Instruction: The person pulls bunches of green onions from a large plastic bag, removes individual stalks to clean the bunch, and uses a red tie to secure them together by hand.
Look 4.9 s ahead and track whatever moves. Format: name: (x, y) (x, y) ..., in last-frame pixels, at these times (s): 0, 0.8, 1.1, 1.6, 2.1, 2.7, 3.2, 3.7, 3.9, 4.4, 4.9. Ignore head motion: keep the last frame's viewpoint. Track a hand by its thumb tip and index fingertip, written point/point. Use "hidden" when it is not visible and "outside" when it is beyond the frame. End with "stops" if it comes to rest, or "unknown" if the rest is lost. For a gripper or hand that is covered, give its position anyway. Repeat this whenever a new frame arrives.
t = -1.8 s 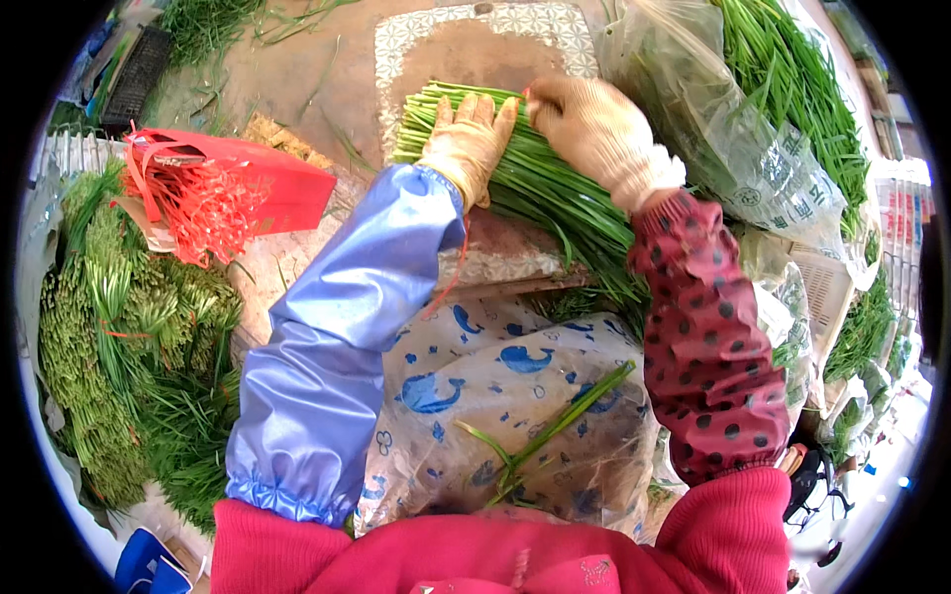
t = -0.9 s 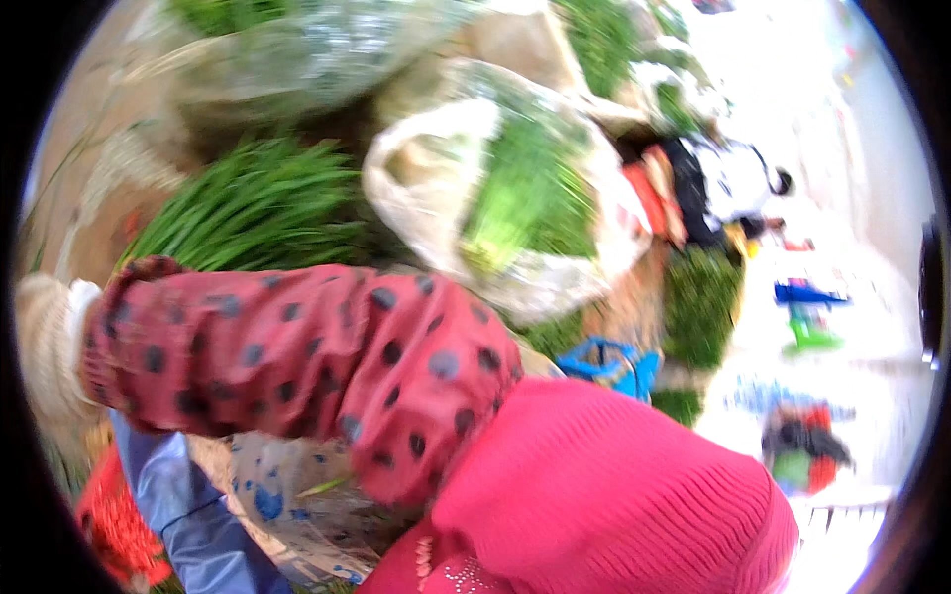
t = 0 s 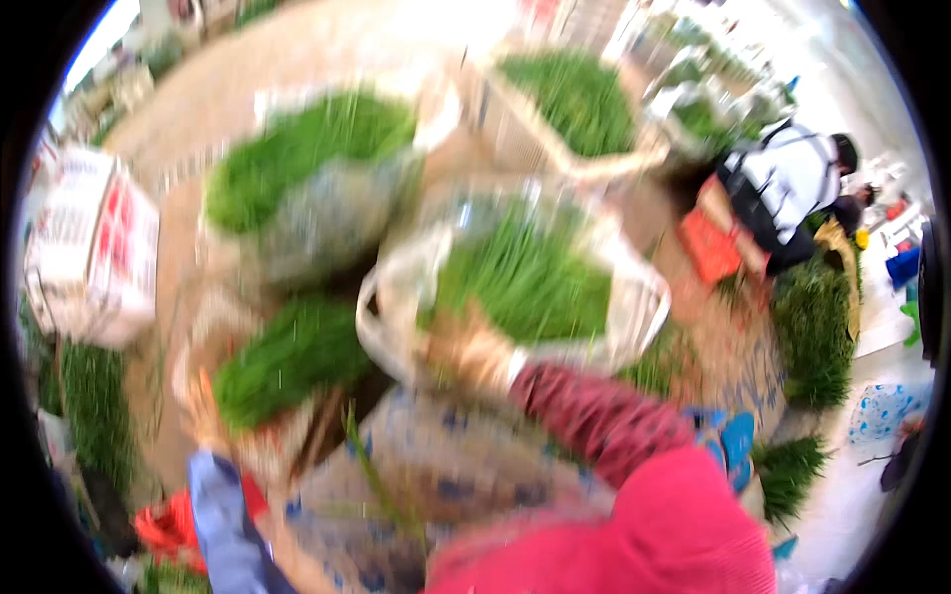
large bunch of green onions: (290, 361) (292, 366) (292, 366) (292, 366) (292, 366) (292, 366) (292, 366) (314, 375) (300, 381) stops
small bunch of green onions: (498, 275) (589, 242) (533, 368) (461, 426) (441, 445) (296, 398) (221, 355) (254, 357) (260, 352) (261, 360) (265, 371)
left hand: (211, 403)/(208, 368) (334, 450)/(267, 355) (521, 433)/(504, 296) (501, 439)/(474, 351) (476, 436)/(461, 412) (305, 386)/(302, 379) (271, 397)/(253, 382) (265, 390)/(261, 387) (258, 399)/(254, 388) (259, 393)/(253, 384) (238, 413)/(238, 404)
right hand: (448, 363)/(424, 340) (595, 186)/(587, 172) (503, 333)/(463, 293) (345, 329)/(319, 277) (325, 341)/(320, 308) (396, 443)/(314, 364) (259, 355)/(223, 331) (298, 359)/(265, 332) (303, 362)/(278, 329) (304, 368)/(281, 339) (306, 371)/(279, 346)

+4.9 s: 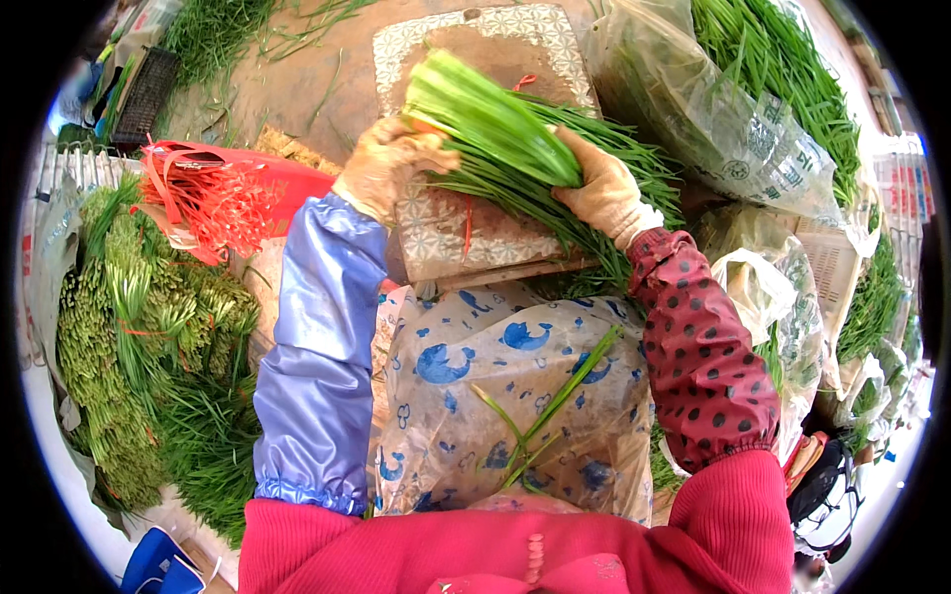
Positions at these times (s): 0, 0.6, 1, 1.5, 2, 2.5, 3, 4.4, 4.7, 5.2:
large bunch of green onions: (528, 186) (531, 162) (528, 161) (543, 170) (541, 169) (542, 162) (520, 160) (537, 166) (519, 168) (519, 170)
red tie: (468, 229) (468, 229) (468, 229) (468, 229) (468, 229) (468, 229) (430, 299) (445, 245) (460, 233) (461, 235)
left hand: (427, 142)/(434, 129) (314, 180)/(306, 145) (455, 168)/(505, 116) (464, 154)/(497, 120) (468, 154)/(504, 121) (477, 144)/(508, 110) (480, 148)/(508, 111) (478, 204)/(493, 118) (428, 239)/(458, 232) (441, 285)/(460, 284)
right hand: (556, 185)/(558, 127) (561, 185)/(548, 135) (551, 186)/(532, 134) (623, 153)/(626, 135) (579, 130)/(583, 124) (638, 65)/(644, 59) (511, 84)/(536, 85) (492, 97)/(493, 92) (496, 94)/(500, 97) (492, 89)/(498, 96)

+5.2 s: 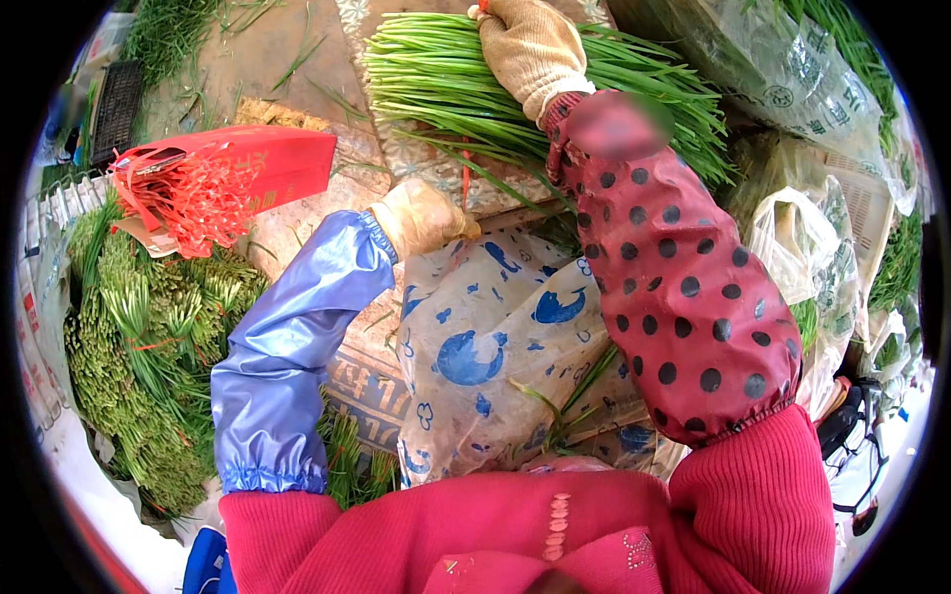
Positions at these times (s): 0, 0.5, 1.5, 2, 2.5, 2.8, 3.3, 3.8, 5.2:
large bunch of green onions: (528, 97) (557, 77) (579, 82) (569, 87) (589, 80) (581, 94) (562, 98) (563, 101) outside
red tie: (467, 178) (475, 18) (479, 13) (490, 11) (472, 40) (460, 60) (470, 76) (481, 76) (288, 92)
left hand: (452, 234)/(473, 231) (472, 48)/(483, 58) (468, 25)/(481, 42) (485, 35)/(487, 41) (453, 66)/(449, 19) (461, 75)/(464, 55) (474, 80)/(471, 61) (480, 82)/(481, 65) (419, 20)/(440, 18)
right hand: (483, 7)/(491, 15) (488, 24)/(485, 20) (492, 25)/(483, 16) (488, 14)/(484, 20) (455, 10)/outside (477, 15)/(480, 8) (658, 109)/(677, 108) (698, 61)/(700, 47) unknown

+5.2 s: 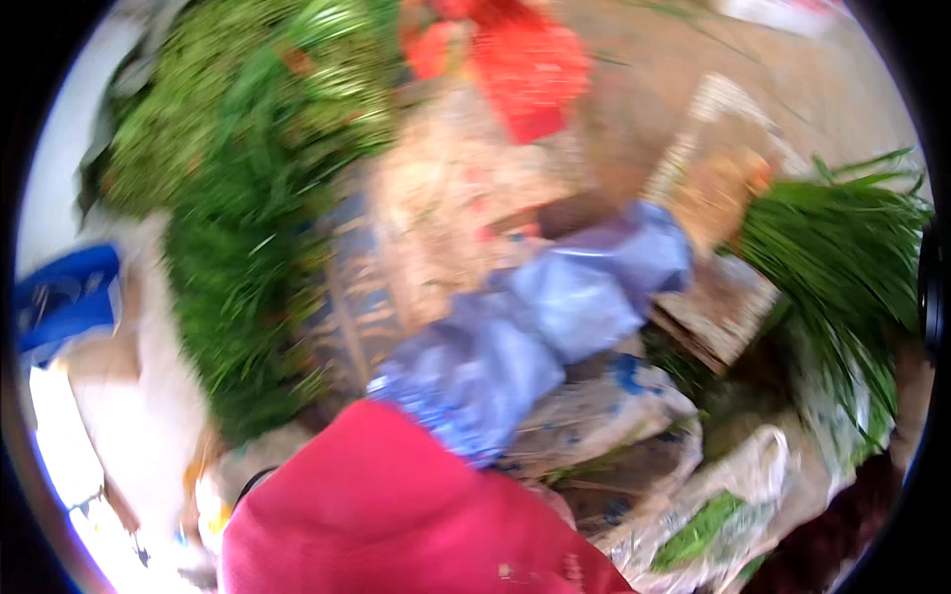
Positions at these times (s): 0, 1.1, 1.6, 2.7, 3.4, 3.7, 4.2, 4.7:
large bunch of green onions: (810, 238) (741, 233) (740, 236) (737, 211) (521, 211) (323, 236) (273, 363) (275, 398)
red tie: (758, 184) (684, 200) hidden (694, 184) hidden hidden hidden hidden
left hand: (740, 175)/(744, 184) (652, 204)/(688, 150) (678, 191)/(705, 155) (787, 238)/(776, 200) (348, 176)/(427, 129) (285, 259)/(314, 225) (286, 368)/(283, 374) (298, 386)/(286, 393)
right hand: (882, 323)/(900, 263) (726, 167)/(715, 173) (710, 193)/(707, 182) (713, 431)/(713, 417) (578, 247)/(577, 176) (332, 304)/(322, 264) (551, 263)/(533, 205) (591, 271)/(581, 222)

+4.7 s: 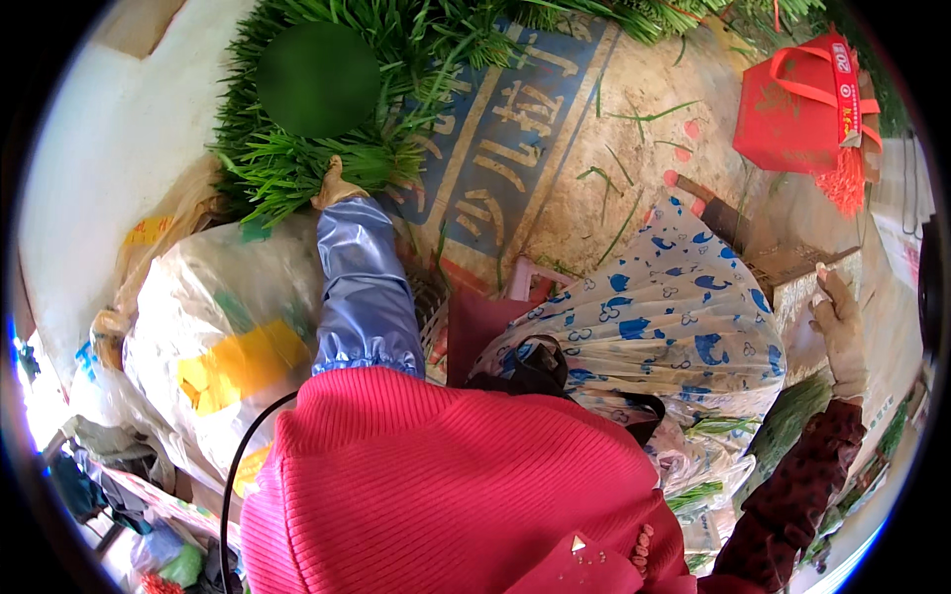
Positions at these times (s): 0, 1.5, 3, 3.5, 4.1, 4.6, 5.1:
large bunch of green onions: (319, 160) (652, 105) (356, 96) (332, 73) hidden hidden hidden
white plastic bag of green onions: (679, 488) (679, 488) (679, 488) (679, 488) (679, 488) (679, 488) (664, 462)
left hand: (361, 163)/(334, 162) outside (352, 104)/(342, 101) (334, 118)/(316, 96) outside (811, 315)/(834, 334) (704, 455)/(704, 479)
right hand: (821, 305)/(821, 275) (640, 244)/(650, 202) (789, 307)/(799, 271) (798, 349)/(809, 317) (670, 561)/(674, 561) (629, 508)/(635, 505) (636, 529)/(636, 531)

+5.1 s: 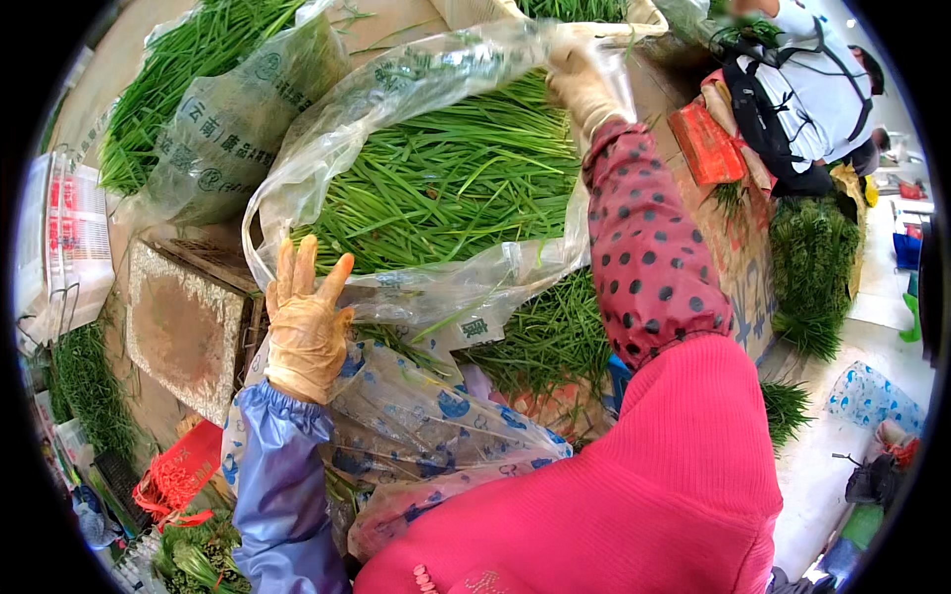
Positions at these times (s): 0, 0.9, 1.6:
left hand: (339, 314)/(349, 257) (390, 281)/(412, 232) (453, 275)/(474, 238)
right hand: (549, 83)/(554, 71) (555, 96)/(539, 57) (547, 93)/(518, 60)

